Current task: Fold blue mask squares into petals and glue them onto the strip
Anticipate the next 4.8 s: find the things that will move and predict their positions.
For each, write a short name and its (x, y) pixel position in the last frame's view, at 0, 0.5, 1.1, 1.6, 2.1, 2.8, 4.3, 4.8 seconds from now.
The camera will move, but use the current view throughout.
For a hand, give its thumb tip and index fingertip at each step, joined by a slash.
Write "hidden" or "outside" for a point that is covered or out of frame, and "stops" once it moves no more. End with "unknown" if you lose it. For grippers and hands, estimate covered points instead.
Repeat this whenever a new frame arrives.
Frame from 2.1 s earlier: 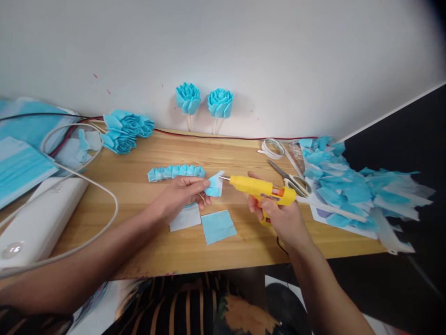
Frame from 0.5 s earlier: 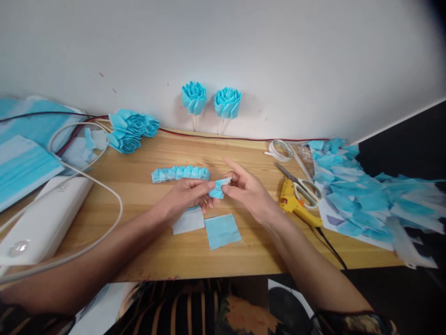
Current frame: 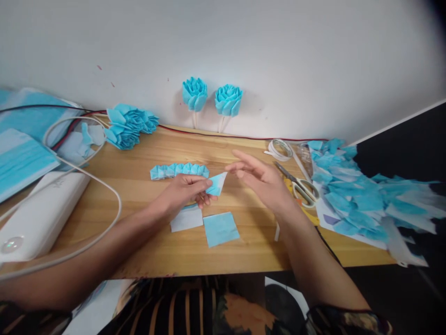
right hand: (236, 173)/(231, 151) (232, 175)/(226, 157) (229, 176)/(225, 160) (230, 180)/(222, 166) (228, 185)/(215, 173) (226, 186)/(213, 176) (225, 184)/(219, 167) (225, 185)/(220, 165)

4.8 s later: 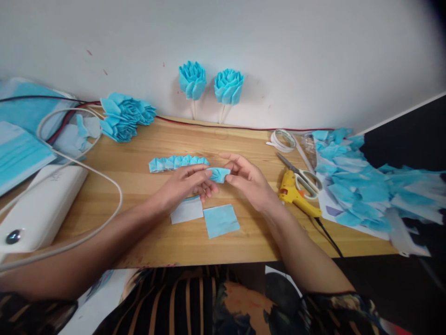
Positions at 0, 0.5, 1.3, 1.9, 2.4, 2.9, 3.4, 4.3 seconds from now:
folded blue mask petal: (219, 175) (214, 173) (220, 175) (218, 175) (222, 172) (249, 152) (229, 167) (217, 189)
left hand: (216, 171)/(215, 180) (215, 180)/(208, 182) (217, 177)/(211, 182) (215, 178)/(207, 185) (215, 173)/(208, 183) (206, 159)/(209, 166) (192, 146)/(197, 155) (216, 179)/(210, 187)
right hand: (225, 176)/(219, 156) (226, 175)/(221, 155) (224, 176)/(219, 154) (226, 175)/(221, 155) (229, 170)/(225, 152) (256, 153)/(255, 137) (235, 166)/(232, 153) (302, 207)/(292, 181)

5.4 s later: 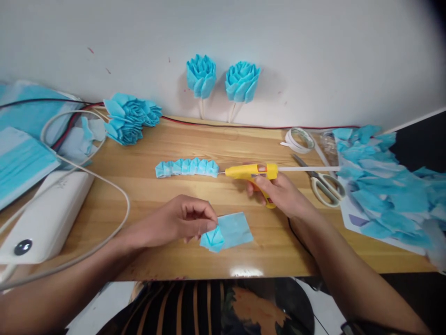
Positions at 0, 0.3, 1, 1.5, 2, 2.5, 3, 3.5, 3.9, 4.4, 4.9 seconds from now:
yellow hot glue gun: (256, 174) (253, 173) (249, 171) (284, 184) (292, 197) stops
folded blue mask petal: (212, 238) (211, 238) (210, 237) (209, 211) (216, 208) (231, 164) (223, 165) stops
left hand: (219, 225)/(213, 234) (218, 225)/(212, 234) (217, 223)/(210, 233) (210, 200)/(204, 209) (217, 198)/(210, 207) (200, 167)/(207, 168) (204, 178)/(208, 180) (207, 182)/(213, 180) (206, 180)/(210, 179) (206, 179)/(211, 177) (204, 179)/(208, 179)
right hand: (252, 175)/(249, 187) (249, 175)/(249, 190) (241, 179)/(239, 172) (290, 193)/(285, 169) (227, 207)/(224, 210) (239, 163)/(239, 167) (231, 162)/(230, 167) (231, 164)/(231, 168) (231, 164)/(231, 168) (235, 156)/(223, 158) (229, 159)/(215, 164)

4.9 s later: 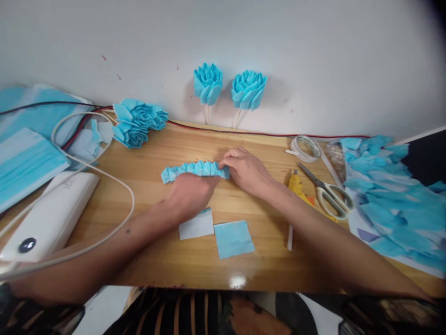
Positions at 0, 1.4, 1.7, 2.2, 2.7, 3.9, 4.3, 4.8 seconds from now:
folded blue mask petal: (224, 171) (224, 182) stops
left hand: (207, 185)/(211, 185) (208, 189)/(209, 191) (207, 191)/(208, 193) (206, 190)/(205, 195) (207, 192)/(206, 196) unknown
right hand: (233, 165)/(219, 169) (240, 179)/(222, 178) (238, 178)/(221, 175) (241, 183)/(222, 184) (243, 181)/(223, 177) (238, 178)/(219, 173) (251, 180)/(230, 177) (249, 178)/(233, 181)

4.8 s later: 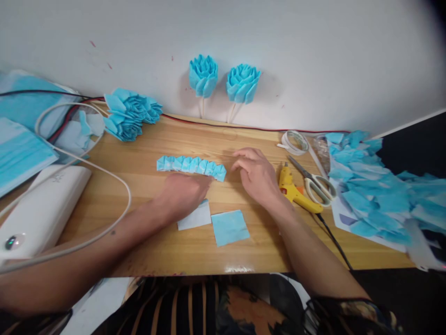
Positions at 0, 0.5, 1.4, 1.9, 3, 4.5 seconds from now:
strip of blue petals: (190, 165) (190, 165) (194, 175) (182, 173) stops
blue mask square: (230, 228) (230, 228) (230, 228) (229, 228) (261, 195) hidden
white-backed mask square: (195, 216) (195, 216) (195, 216) (195, 216) (225, 207) (239, 210)
left hand: (206, 186)/(204, 188) (205, 186)/(207, 186) (191, 163)/(202, 154) (211, 186)/(219, 180) (223, 193)/(218, 196) (238, 200)/(235, 169)
right hand: (244, 169)/(229, 173) (241, 168)/(222, 160) (214, 182)/(207, 157) (234, 215)/(231, 216) (264, 192)/(255, 176) (265, 196)/(262, 168)

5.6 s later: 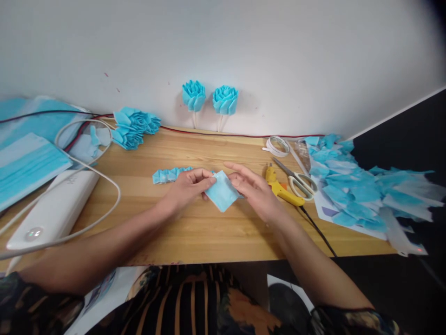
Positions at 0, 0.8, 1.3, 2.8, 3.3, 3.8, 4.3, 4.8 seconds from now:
white-backed mask square: (223, 191) (210, 170) (216, 194) (210, 179) (210, 180) (212, 175) (217, 173) (210, 169)
left hand: (220, 180)/(214, 186) (202, 159)/(214, 168) (213, 189)/(216, 166) (211, 183)/(215, 182) (212, 182)/(218, 177) (212, 183)/(214, 164) (213, 177)/(209, 152) (212, 174)/(209, 184)
right hand: (231, 180)/(223, 166) (220, 182)/(207, 175) (219, 183)/(211, 165) (223, 183)/(221, 182) (222, 182)/(222, 184) (223, 181)/(220, 164) (220, 180)/(217, 161) (219, 178)/(217, 159)

